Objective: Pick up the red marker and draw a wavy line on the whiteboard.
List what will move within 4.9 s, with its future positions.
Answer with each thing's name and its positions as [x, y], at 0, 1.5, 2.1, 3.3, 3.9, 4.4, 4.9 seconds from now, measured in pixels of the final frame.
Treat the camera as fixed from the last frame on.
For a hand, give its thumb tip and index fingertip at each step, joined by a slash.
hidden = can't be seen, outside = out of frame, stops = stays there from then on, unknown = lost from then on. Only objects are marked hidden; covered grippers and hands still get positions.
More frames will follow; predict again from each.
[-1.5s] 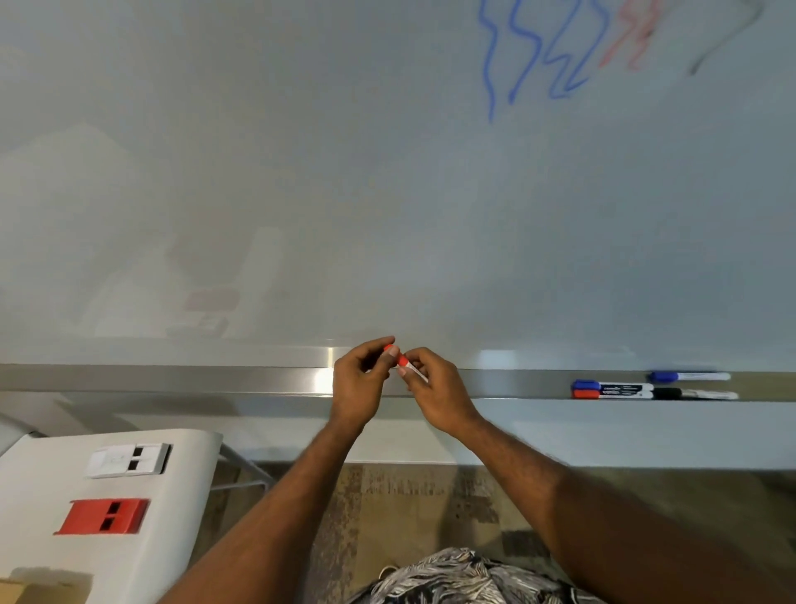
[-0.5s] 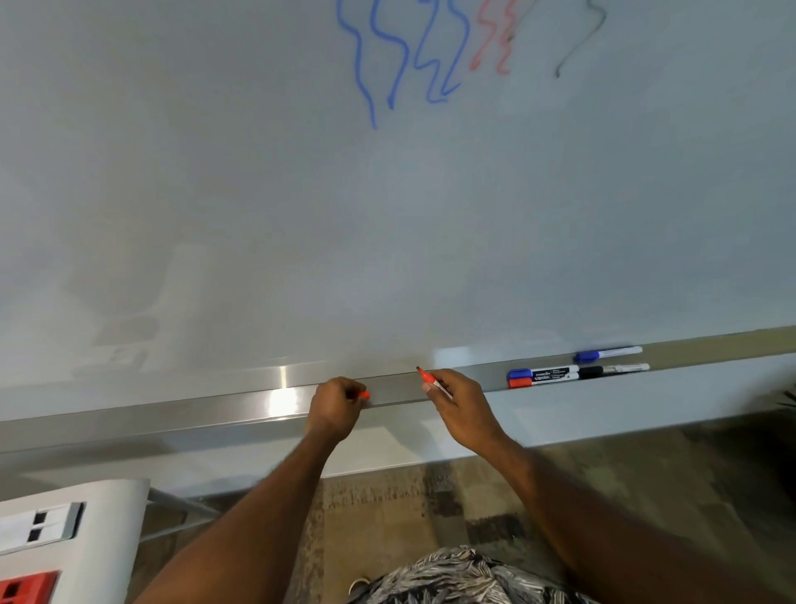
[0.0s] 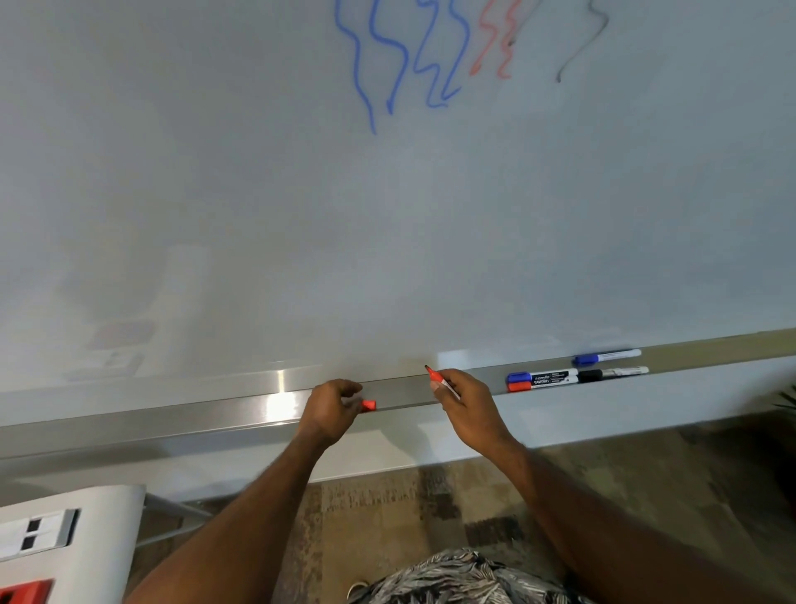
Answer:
red whiteboard marker: [445, 385] [330, 32] [361, 228] [421, 256] [467, 396] [518, 457] [616, 447]
red marker cap: [369, 405] hidden hidden [344, 408] hidden hidden [536, 438]
left hand: [359, 400]/[356, 385] [291, 112]/[227, 1] [293, 166]/[232, 78] [339, 332]/[329, 278] [368, 428]/[379, 393] [369, 408]/[384, 403] [530, 443]/[535, 404]
right hand: [434, 383]/[430, 374] [283, 9]/outside [340, 200]/[329, 179] [401, 263]/[395, 227] [453, 395]/[446, 385] [505, 449]/[497, 439] [589, 440]/[580, 432]

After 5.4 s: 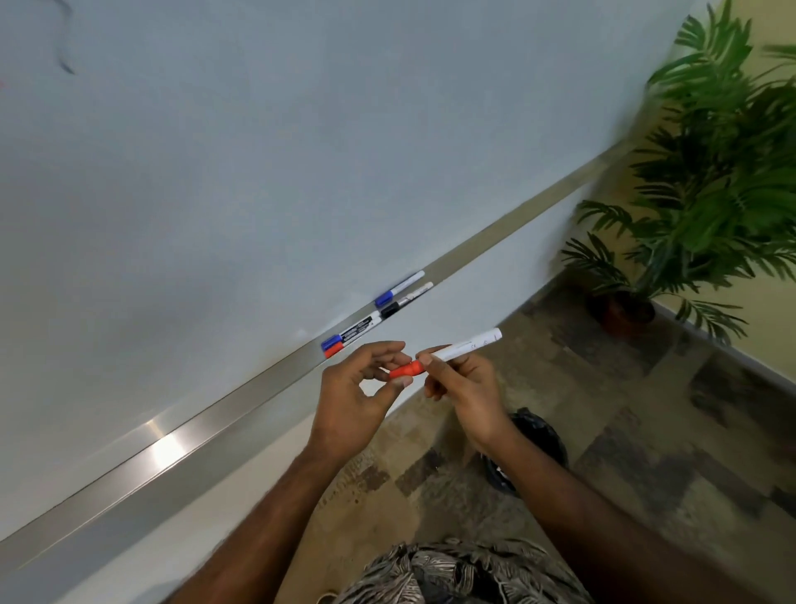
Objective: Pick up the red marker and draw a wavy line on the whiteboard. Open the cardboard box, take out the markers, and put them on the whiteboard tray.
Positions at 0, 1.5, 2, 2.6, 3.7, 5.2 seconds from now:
red whiteboard marker: [454, 351] [572, 435] [560, 458] hidden hidden hidden
red marker cap: [400, 371] [556, 428] hidden hidden hidden hidden
left hand: [411, 380]/[404, 346] [485, 421]/[483, 409] [488, 442]/[453, 396] [376, 492]/[323, 450] outside unknown
right hand: [422, 356]/[416, 361] [607, 413]/[587, 432] [571, 440]/[585, 426] [424, 467]/[426, 409] outside outside

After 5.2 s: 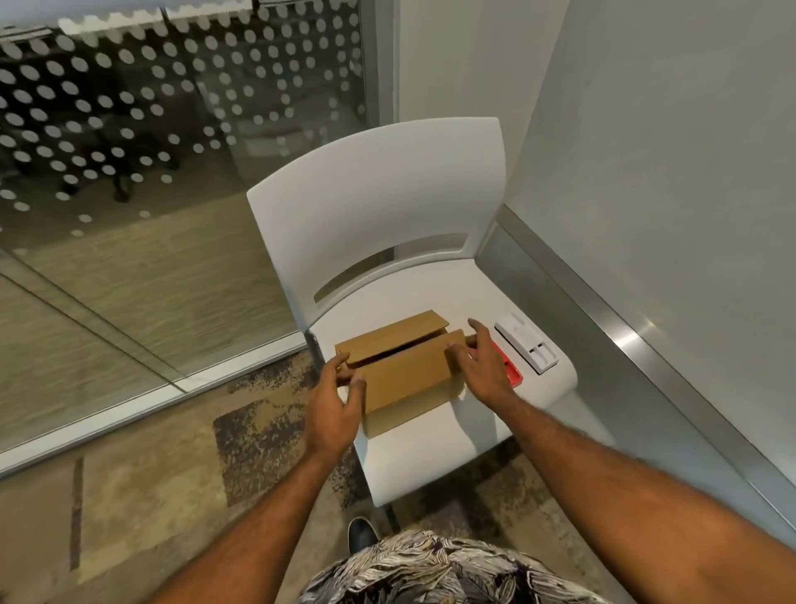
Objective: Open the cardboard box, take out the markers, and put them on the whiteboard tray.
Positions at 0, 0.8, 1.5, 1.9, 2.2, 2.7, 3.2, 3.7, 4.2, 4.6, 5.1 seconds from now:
black-capped marker: hidden hidden [393, 372] [393, 372] [393, 372] [393, 372] [393, 372] [393, 372] [393, 372] [365, 363] [369, 360]
red-capped marker: hidden hidden [399, 372] [399, 372] [399, 372] [399, 372] [399, 372] [399, 372] [399, 372] [379, 367] [382, 364]
left hand: [360, 373]/[348, 354] [381, 390]/[372, 359] [388, 360]/[343, 334] [397, 368]/[339, 335] [400, 369]/[340, 335] [350, 372]/[328, 347] [340, 394]/[327, 365] [352, 382]/[333, 361] [339, 344]/[329, 326] [330, 342]/[320, 323] [332, 343]/[322, 325]
right hand: [449, 341]/[465, 324] [466, 402]/[465, 372] [460, 404]/[444, 365] [435, 373]/[446, 347] [422, 371]/[441, 333] [455, 339]/[459, 320] [479, 340]/[478, 327] [453, 342]/[467, 335] [384, 361]/[390, 360] [373, 392]/[385, 383] [378, 391]/[388, 382]

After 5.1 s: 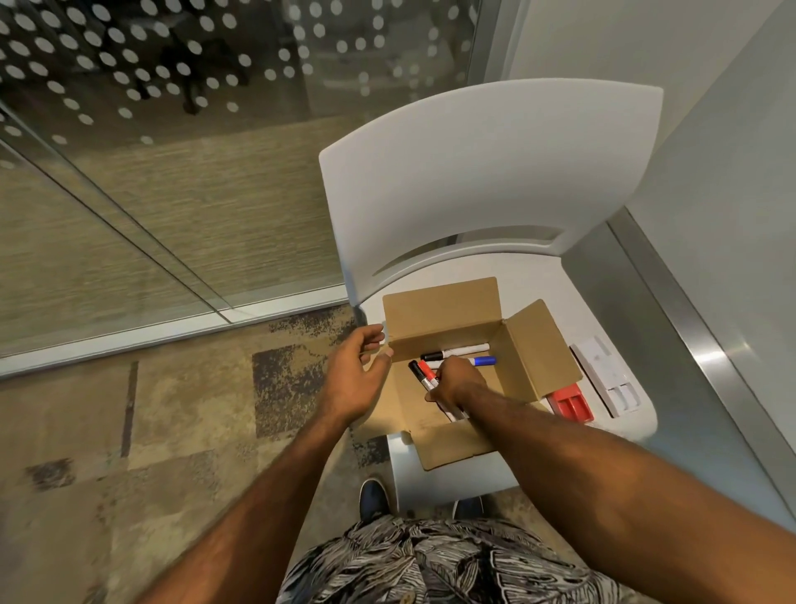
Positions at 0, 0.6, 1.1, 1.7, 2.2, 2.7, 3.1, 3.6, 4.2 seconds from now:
black-capped marker: [432, 391] [460, 368] [436, 374] [401, 373] [396, 369] [415, 365] [438, 374] [410, 377] [389, 384]
red-capped marker: [442, 387] [464, 369] [437, 371] [406, 371] [402, 366] [419, 363] [440, 371] [413, 371] [394, 380]
blue-capped marker: [461, 362] [461, 362] [461, 362] [458, 363] [457, 385] [460, 359] [433, 355] [409, 355] [393, 368]
black-capped marker: [455, 351] [455, 351] [455, 351] [455, 351] [455, 351] [455, 351] [455, 351] [455, 351] [458, 368]
left hand: [388, 349]/[380, 322] [444, 334]/[451, 337] [419, 341]/[431, 338] [390, 346]/[401, 341] [387, 343]/[398, 336] [402, 338]/[409, 334] [423, 344]/[431, 342] [407, 349]/[404, 337] [389, 360]/[386, 345]
right hand: [424, 396]/[437, 388] [438, 360]/[434, 357] [462, 369]/[469, 371] [472, 384]/[465, 365] [452, 385]/[463, 390] [459, 367]/[472, 354] [430, 363]/[429, 344] [473, 362]/[469, 356] [467, 392]/[458, 372]

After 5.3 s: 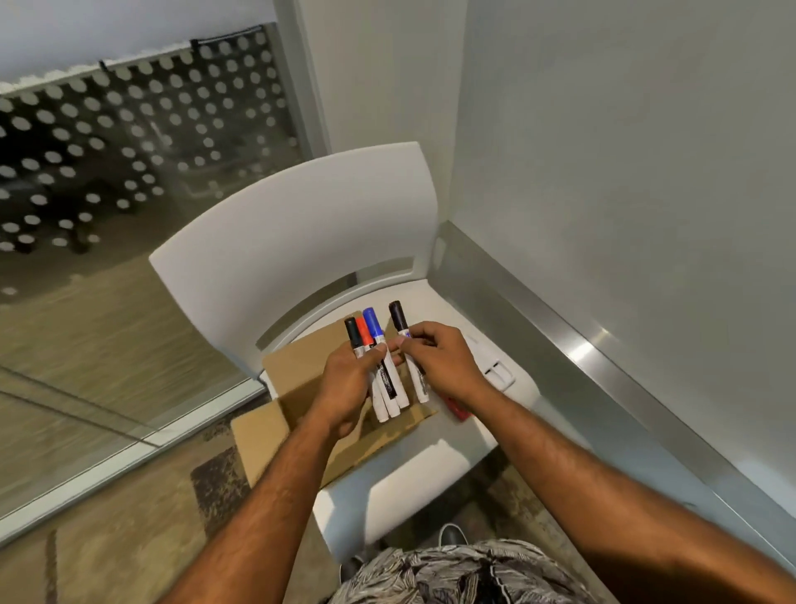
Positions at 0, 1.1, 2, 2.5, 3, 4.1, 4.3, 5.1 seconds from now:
black-capped marker: [367, 370] outside outside outside outside outside outside outside
red-capped marker: [378, 367] outside outside outside outside outside outside outside
blue-capped marker: [387, 357] outside outside outside outside outside outside outside
black-capped marker: [409, 352] outside outside outside outside outside stops
left hand: [379, 344]/[384, 339] outside outside outside outside outside outside outside
right hand: [400, 336]/[396, 337] outside outside outside outside outside outside outside

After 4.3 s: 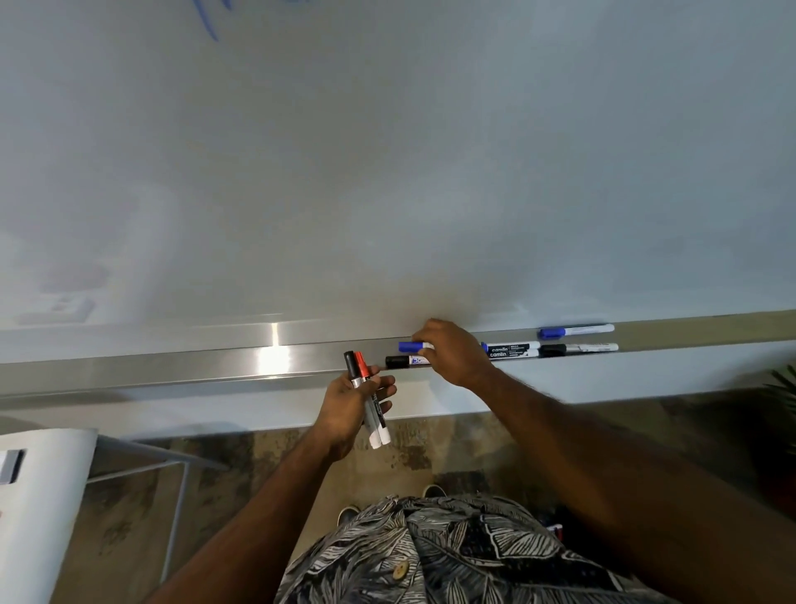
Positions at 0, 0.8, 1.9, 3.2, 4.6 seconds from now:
black-capped marker: [362, 399] [366, 401] [365, 398] [496, 336] [510, 338]
red-capped marker: [373, 397] [378, 398] [425, 340] [430, 341] [434, 342]
left hand: [374, 378]/[378, 370] [379, 376]/[384, 368] [376, 376]/[381, 368] [434, 351]/[435, 347] [401, 361]/[392, 340]
right hand: [419, 350]/[414, 340] [399, 367]/[398, 362] [430, 352]/[425, 340] [505, 341]/[501, 334] [453, 372]/[457, 342]

